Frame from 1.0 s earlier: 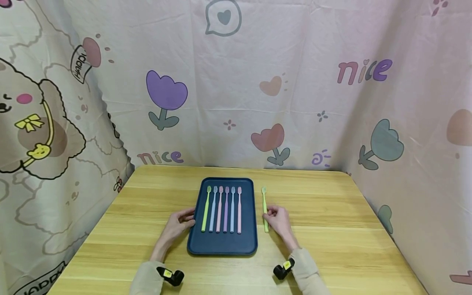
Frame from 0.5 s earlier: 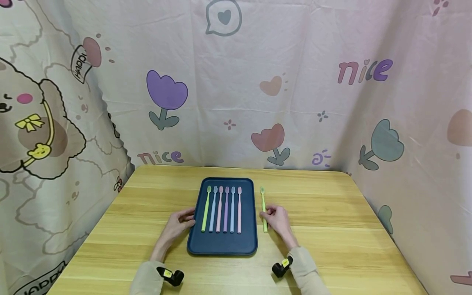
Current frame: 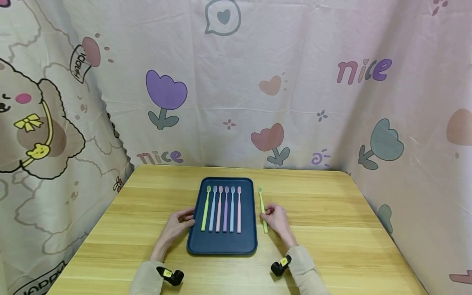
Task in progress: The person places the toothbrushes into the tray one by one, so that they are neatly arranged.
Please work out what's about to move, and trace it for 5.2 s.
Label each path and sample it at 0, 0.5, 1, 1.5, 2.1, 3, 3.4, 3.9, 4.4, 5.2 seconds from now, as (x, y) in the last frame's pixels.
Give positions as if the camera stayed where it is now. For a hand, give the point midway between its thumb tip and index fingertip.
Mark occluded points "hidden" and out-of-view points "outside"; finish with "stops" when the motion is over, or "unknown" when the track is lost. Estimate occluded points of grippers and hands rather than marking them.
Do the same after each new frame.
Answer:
light green toothbrush: (263, 210) (263, 210) (264, 209) (264, 207) (261, 205) (252, 206) (250, 206) (247, 206) stops
right hand: (259, 215) (260, 216) (260, 215) (259, 213) (255, 208) (246, 208) (243, 209) (242, 210) (241, 210) (240, 214)

